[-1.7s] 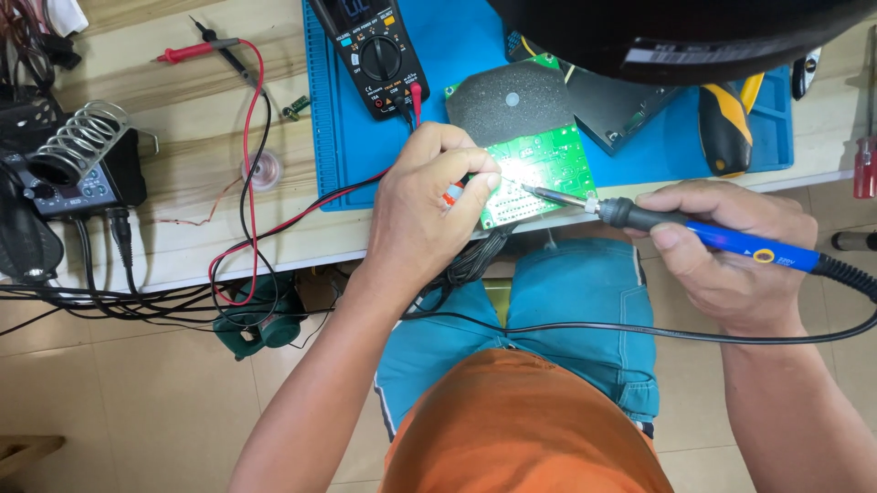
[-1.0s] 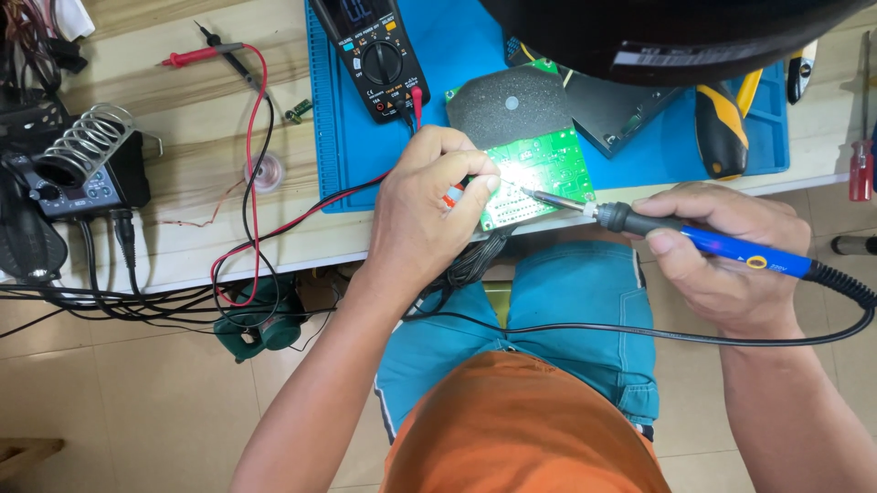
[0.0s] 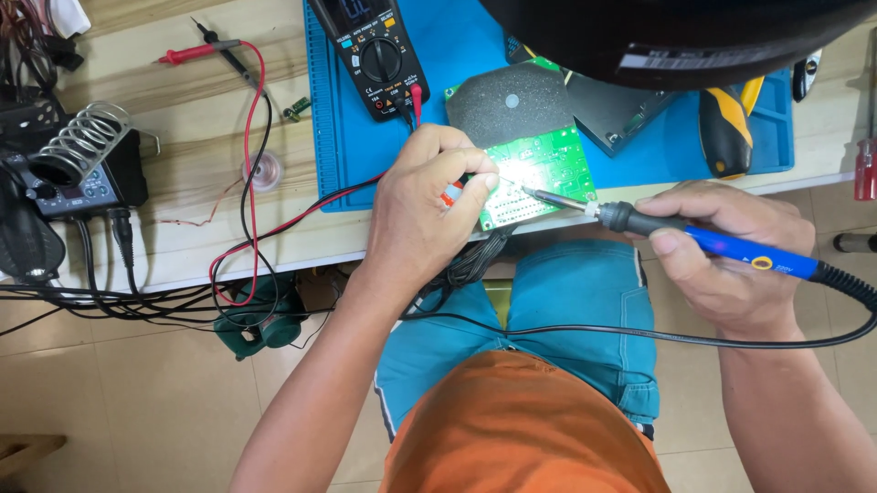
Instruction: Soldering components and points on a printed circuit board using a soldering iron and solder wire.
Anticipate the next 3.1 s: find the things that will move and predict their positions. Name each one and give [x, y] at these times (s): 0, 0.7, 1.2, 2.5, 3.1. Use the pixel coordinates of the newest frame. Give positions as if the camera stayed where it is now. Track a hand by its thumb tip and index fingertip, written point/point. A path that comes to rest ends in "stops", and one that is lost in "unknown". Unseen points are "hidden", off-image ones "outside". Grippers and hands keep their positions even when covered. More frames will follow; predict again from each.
blue-handled soldering iron: [682, 233] [683, 232] [682, 232] [702, 235] [753, 318]
red-labelled solder wire spool: [449, 196] [450, 196] [450, 195] [443, 194] [324, 175]
left hand: [483, 179]/[491, 182] [485, 178]/[491, 184] [484, 178]/[491, 182] [480, 176]/[489, 181] [347, 150]/[348, 148]
right hand: [653, 230]/[648, 204] [656, 229]/[646, 205] [654, 229]/[646, 204] [686, 228]/[679, 201] [746, 366]/[788, 323]

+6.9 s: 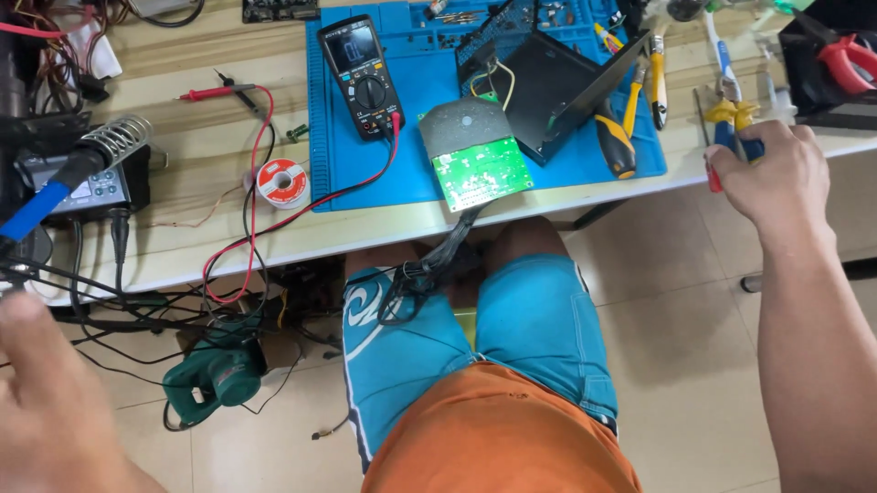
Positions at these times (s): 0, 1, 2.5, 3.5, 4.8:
yellow and blue cutting pliers: [730, 120] [621, 188] [518, 180] [618, 271] [483, 174]
left hand: [18, 323]/[66, 424] [446, 187]/[430, 171] stops
right hand: [717, 144]/[748, 133] [648, 234]/[647, 214] [599, 197]/[585, 184] [671, 322]/[644, 299] [578, 180]/[574, 184]

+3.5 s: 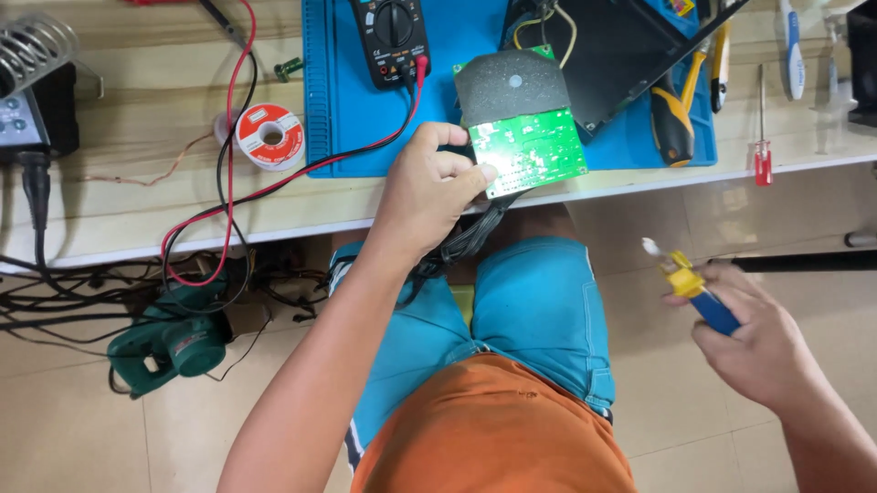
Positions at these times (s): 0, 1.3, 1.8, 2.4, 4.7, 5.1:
green circuit board with black cables: [521, 120] [521, 124] [520, 123] [511, 123] [468, 122] [431, 105]
yellow and blue cutting pliers: [689, 285] [552, 161] [558, 160] [703, 324] [875, 71] [875, 71]
left hand: [490, 170]/[465, 144] [488, 171]/[461, 146] [488, 169]/[462, 146] [488, 158]/[445, 122] [477, 152]/[458, 117] [441, 139]/[437, 119]
right hand: [701, 328]/[674, 300] [641, 170]/[638, 174] [648, 158]/[650, 173] [668, 361]/[664, 327] unknown

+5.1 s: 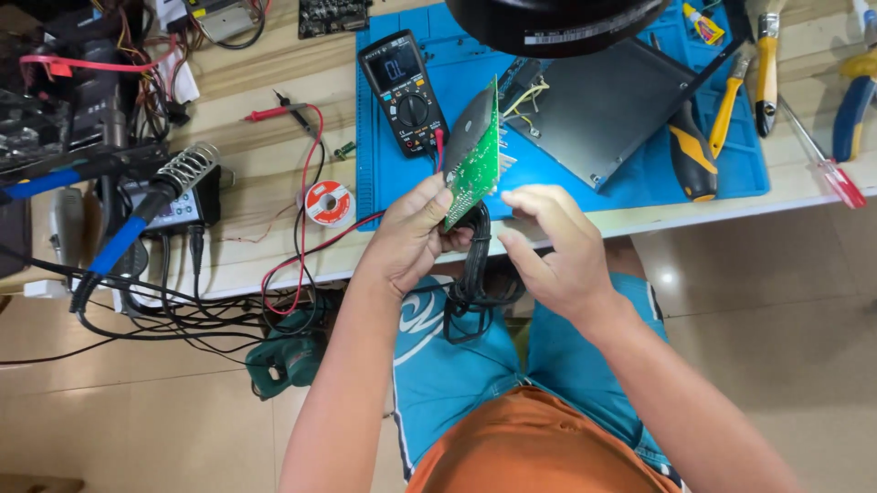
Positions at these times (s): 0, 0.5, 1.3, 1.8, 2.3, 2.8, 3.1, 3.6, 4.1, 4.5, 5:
green circuit board with black cables: [474, 153] [480, 148] [461, 163] [465, 160] [482, 150] [490, 155] [486, 160] [479, 163] [464, 165] [464, 175] [469, 189]
left hand: [451, 192]/[457, 173] [441, 187]/[453, 173] [446, 197]/[456, 194] [448, 201]/[459, 193] [449, 191]/[465, 185] [448, 196]/[457, 181] [446, 194]/[455, 179] [444, 199]/[455, 183] [437, 197]/[446, 180] [439, 202]/[441, 183] [451, 202]/[441, 186]
right hand: [505, 228]/[507, 197] [481, 204]/[474, 193] [468, 186]/[460, 181] [470, 185]/[463, 181] [467, 195]/[464, 189] [518, 256]/[521, 253] [698, 253]/[699, 246] [651, 168]/[760, 34] [706, 76]/outside [649, 179]/[696, 137] outside

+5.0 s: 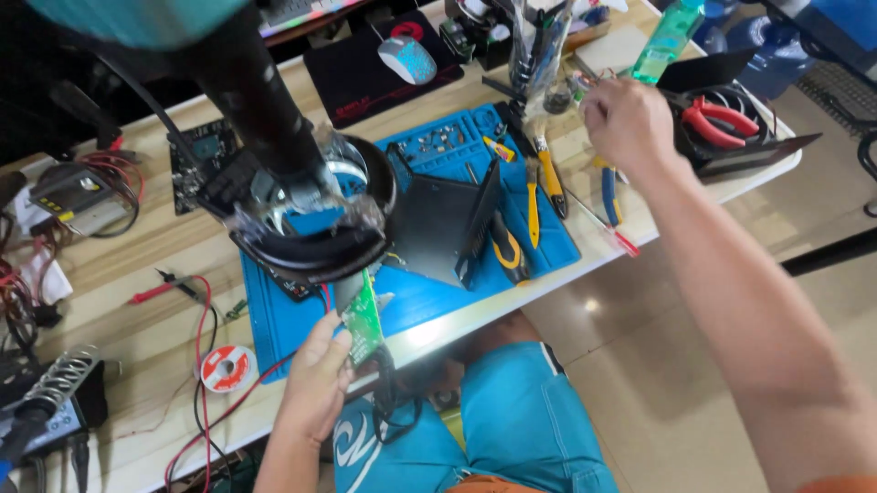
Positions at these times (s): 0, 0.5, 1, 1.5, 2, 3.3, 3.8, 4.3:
green circuit board with black cables: [359, 312] [362, 327] [360, 283] [355, 291] [359, 298] [357, 293] [350, 329] [353, 288]
left hand: [343, 331]/[335, 314] [348, 326]/[361, 321] [351, 334]/[354, 334] [349, 326]/[356, 307] [350, 339]/[354, 306] [355, 320]/[365, 308] [342, 324]/[350, 315] [332, 320]/[346, 305]
right hand: [598, 104]/[582, 117] [557, 78]/[568, 81] [552, 84]/[549, 89] [556, 65]/[553, 75] [548, 95]/[546, 93] [532, 84]/[528, 83] unknown

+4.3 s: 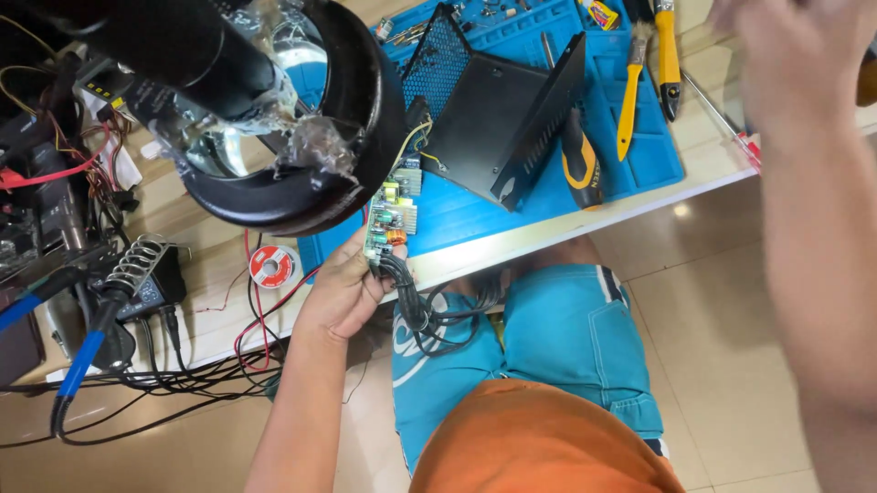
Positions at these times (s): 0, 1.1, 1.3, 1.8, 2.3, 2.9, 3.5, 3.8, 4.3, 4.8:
green circuit board with black cables: [393, 205] [447, 197] [449, 201] stops
small dark capacitor: hidden [536, 235] [542, 241] [536, 313] [480, 365] [470, 375] [388, 359] [341, 354] [351, 305] [401, 267]
left hand: [373, 237]/[390, 219] [422, 234]/[413, 203] [420, 242]/[414, 217] [422, 316]/[407, 285] [475, 372]/[472, 358] [470, 385]/[461, 373] [397, 366]/[385, 350] [346, 357]/[331, 341] [356, 311]/[344, 293] [395, 269]/[390, 250]
right hand: [716, 17]/[709, 32] [531, 241]/[535, 236] [537, 248]/[540, 241] [531, 321]/[531, 304] [488, 373]/[479, 350] [486, 372]/[483, 360] [396, 355]/[397, 359] [347, 345]/[350, 351] [399, 290]/[389, 282] [407, 259]/[413, 263]

